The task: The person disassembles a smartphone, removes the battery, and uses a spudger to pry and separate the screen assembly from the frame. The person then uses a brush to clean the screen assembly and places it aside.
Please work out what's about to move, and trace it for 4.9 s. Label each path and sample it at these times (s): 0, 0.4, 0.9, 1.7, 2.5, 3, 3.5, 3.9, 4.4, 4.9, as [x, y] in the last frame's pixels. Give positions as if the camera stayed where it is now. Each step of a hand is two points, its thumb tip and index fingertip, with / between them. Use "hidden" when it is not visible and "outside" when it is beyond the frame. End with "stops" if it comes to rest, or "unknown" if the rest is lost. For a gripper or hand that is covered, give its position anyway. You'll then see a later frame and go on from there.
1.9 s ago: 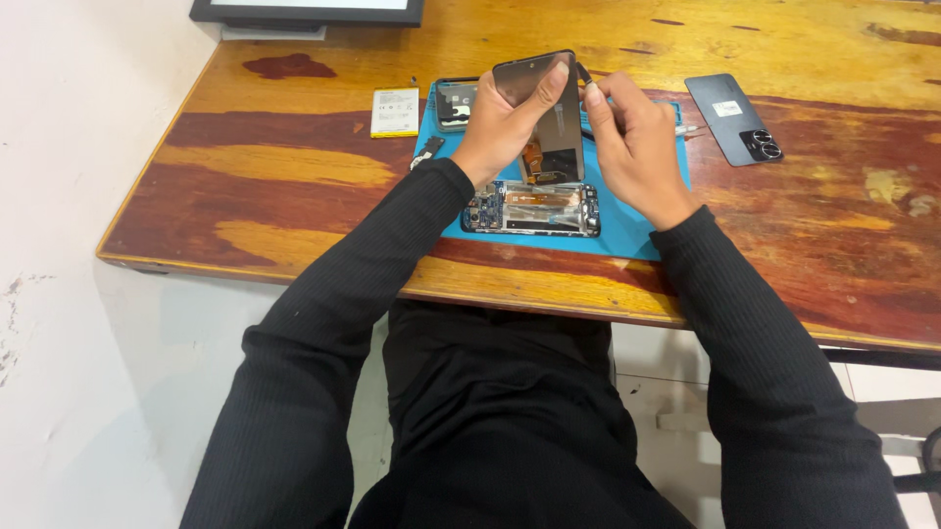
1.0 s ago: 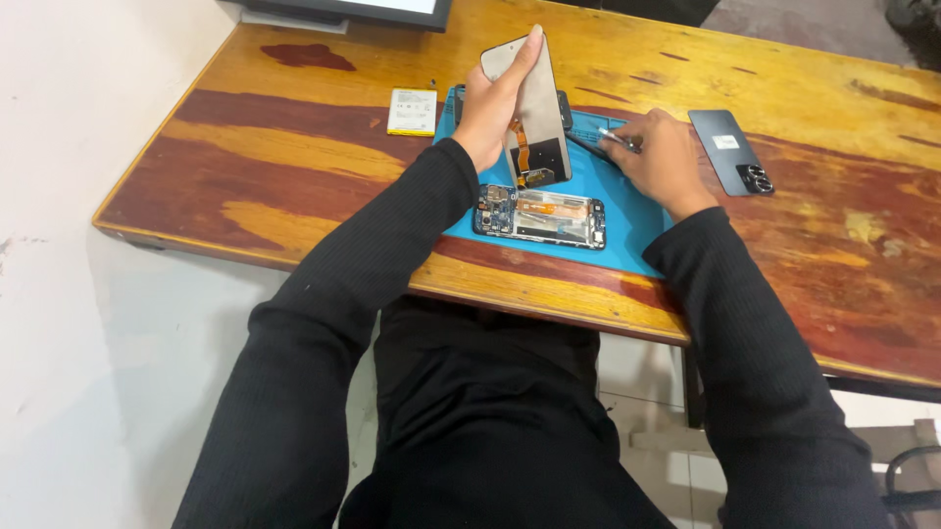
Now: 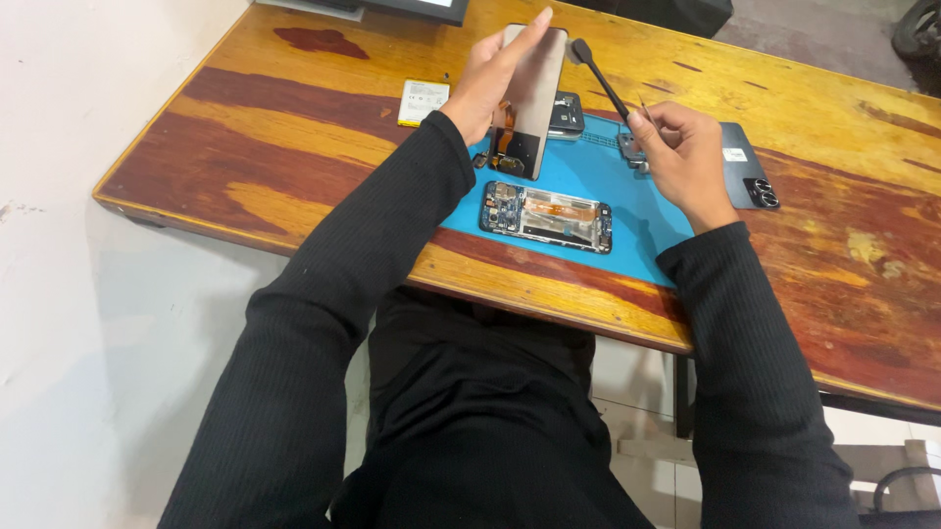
phone screen panel with orange flex cable: [528, 101] [541, 108] [524, 102] [516, 98] [509, 88] [511, 96] [515, 94] [514, 91] [497, 105] [527, 99]
thin metal pry blade tool: [650, 121] [638, 121] [619, 133] [617, 135] [613, 150] [614, 150] [620, 142] [630, 155] [640, 127] [648, 118]
black toothbrush-style brush: [615, 98] [615, 110] [598, 127] [591, 123] [586, 141] [587, 141] [594, 134] [599, 149] [612, 104] [621, 94]
left hand: [537, 34]/[549, 38] [565, 51]/[557, 45] [542, 29]/[532, 50] [522, 21]/[503, 49] [487, 20]/[501, 27] [494, 23]/[501, 42] [501, 22]/[509, 38] [491, 17]/[494, 43] [509, 19]/[504, 56] [521, 24]/[534, 38]
right hand: [633, 121]/[632, 126] [623, 127]/[622, 137] [609, 140]/[613, 158] [604, 138]/[614, 160] [599, 154]/[613, 179] [600, 151]/[610, 176] [605, 144]/[618, 167] [609, 158]/[625, 182] [621, 121]/[628, 149] [632, 113]/[636, 141]

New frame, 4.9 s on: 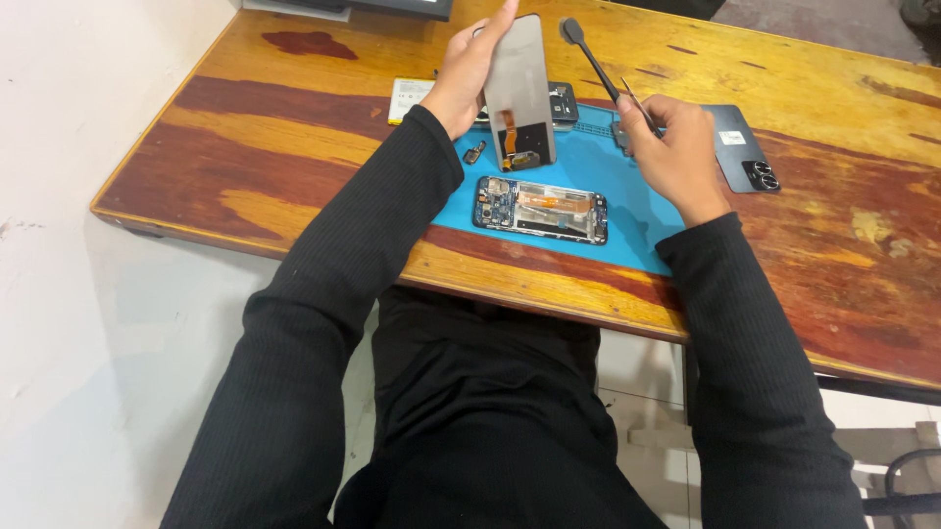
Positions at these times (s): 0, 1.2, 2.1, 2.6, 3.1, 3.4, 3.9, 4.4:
phone screen panel with orange flex cable: [518, 93] [492, 68] [492, 71] [508, 86] [522, 105] [534, 110] stops
thin metal pry blade tool: [640, 107] [602, 156] [645, 127] [650, 124] [671, 108] [661, 110] [659, 115] hidden
black toothbrush-style brush: [607, 84] [565, 165] [596, 143] [602, 147] [639, 94] [626, 94] [625, 97] [619, 99]
left hand: [507, 17]/[522, 31] outside/[509, 25] outside/[515, 28] outside/[548, 45] [511, 6]/[568, 94] [528, 21]/[580, 107] [534, 25]/[585, 110] [529, 29]/[583, 109]
right hand: [623, 102]/[628, 131] [573, 174]/[605, 165] [606, 149]/[638, 137] [619, 150]/[645, 133] [648, 101]/[664, 128] [637, 102]/[658, 138] [634, 109]/[652, 144] [631, 113]/[648, 146]

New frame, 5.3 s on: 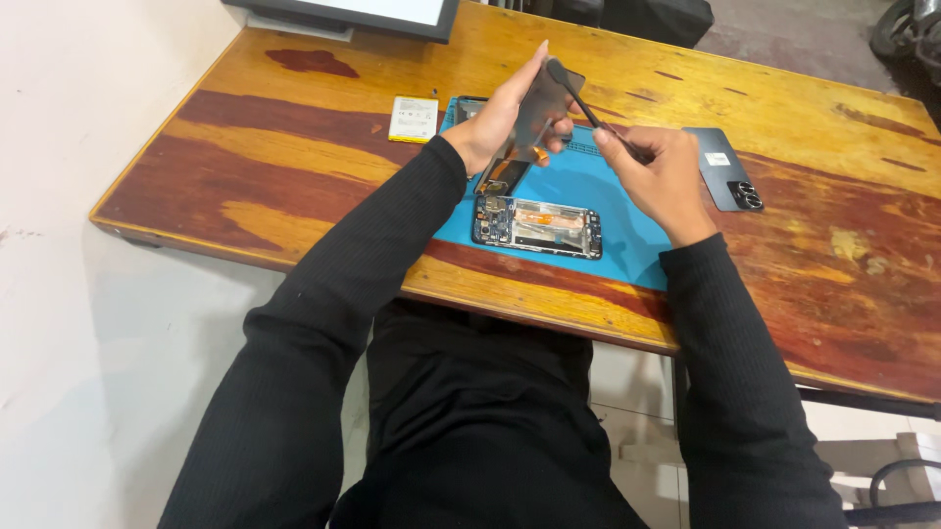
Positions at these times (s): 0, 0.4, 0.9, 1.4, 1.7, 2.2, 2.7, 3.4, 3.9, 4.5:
thin metal pry blade tool: hidden hidden hidden hidden hidden hidden [610, 163] [601, 168] [595, 171] [576, 188]
black toothbrush-style brush: [593, 119] [591, 129] [593, 124] [595, 132] [590, 125] [589, 134] [570, 160] [560, 188] [555, 173] [543, 202]
left hand: [536, 45]/[574, 107] [536, 51]/[565, 108] [532, 56]/[560, 111] [534, 58]/[559, 113] [532, 59]/[559, 115] [536, 63]/[561, 117] [526, 56]/[546, 117] [520, 52]/[548, 119] [521, 55]/[532, 120] [522, 52]/[536, 119]
right hand: [600, 134]/[617, 159] [598, 140]/[624, 173] [607, 131]/[623, 164] [601, 142]/[631, 177] [602, 137]/[634, 174] [600, 146]/[631, 178] [579, 167]/[624, 189] [564, 197]/[621, 210] [565, 181]/[620, 199] [552, 206]/[607, 214]

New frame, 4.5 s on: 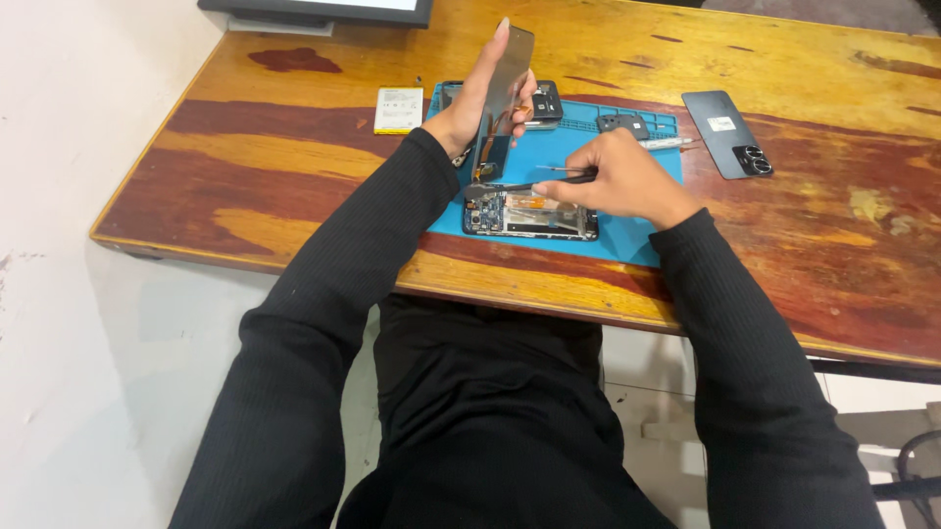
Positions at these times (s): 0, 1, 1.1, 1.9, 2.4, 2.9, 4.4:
phone screen panel with orange flex cable: [500, 104] [492, 89] [486, 87] [488, 88] [505, 110] [515, 105] [517, 92]
thin metal pry blade tool: [566, 169] [590, 153] [596, 159] [606, 153] [632, 135] [595, 117] [586, 123]
black toothbrush-style brush: [534, 187] [541, 171] [537, 176] [547, 170] [600, 143] [572, 160] [572, 160]
left hand: [496, 33]/[520, 101] [467, 5]/[539, 74] outside/[535, 66] [455, 5]/[538, 49] [501, 35]/[533, 60] [538, 73]/[541, 63] [523, 57]/[528, 45]
right hand: [543, 190]/[600, 193] [559, 177]/[617, 182] [557, 180]/[622, 179] [570, 175]/[625, 185] [613, 151]/[644, 161] [597, 117]/[593, 116] [573, 119]/[573, 125]

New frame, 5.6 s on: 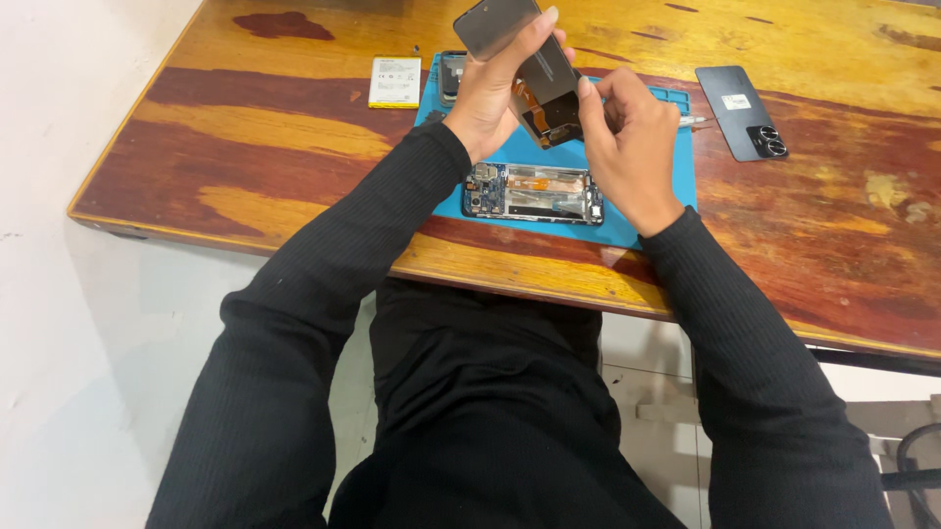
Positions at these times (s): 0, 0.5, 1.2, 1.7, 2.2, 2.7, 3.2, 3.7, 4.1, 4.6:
phone screen panel with orange flex cable: [529, 68] [522, 62] [526, 63] [531, 63] [527, 72] [519, 91] stops
thin metal pry blade tool: [604, 100] [603, 103] [608, 106] [617, 108] [615, 88] [597, 97] [601, 82] [595, 83] [590, 88] [588, 91]
left hand: [542, 32]/[546, 28] [525, 22]/[529, 8] [540, 28]/[543, 14] [548, 45]/[555, 36] [536, 30]/[539, 20] [547, 50]/[551, 44] [556, 62]/[563, 59] stops
right hand: [585, 81]/[597, 113] [582, 83]/[598, 120] [586, 81]/[595, 114] [595, 79]/[610, 116] [600, 73]/[600, 90] [583, 90]/[593, 100] [598, 86]/[593, 55] [591, 86]/[583, 56] [585, 89]/[584, 69] [582, 92]/[578, 81]

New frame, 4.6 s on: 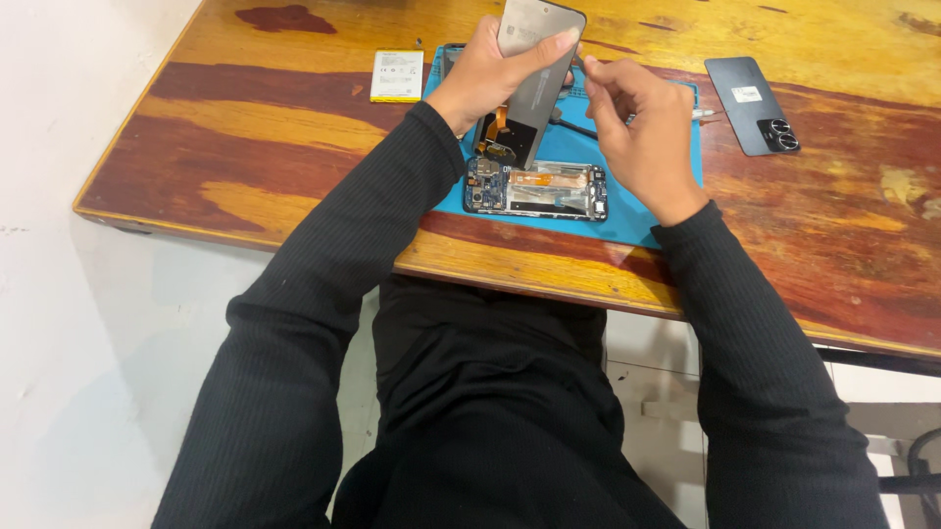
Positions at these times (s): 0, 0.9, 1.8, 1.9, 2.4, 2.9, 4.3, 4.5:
thin metal pry blade tool: [595, 81] [581, 97] [568, 125] [567, 124] [567, 133] [561, 145] [577, 126] [574, 127]
left hand: [564, 48]/[569, 46] [555, 41]/[561, 34] stops
right hand: [590, 82]/[585, 70] [572, 100]/[574, 101] [566, 124]/[560, 111] [566, 126]/[559, 111] [565, 133]/[559, 121] [565, 148]/[554, 135] [557, 136]/[556, 132] [550, 134]/[553, 134]

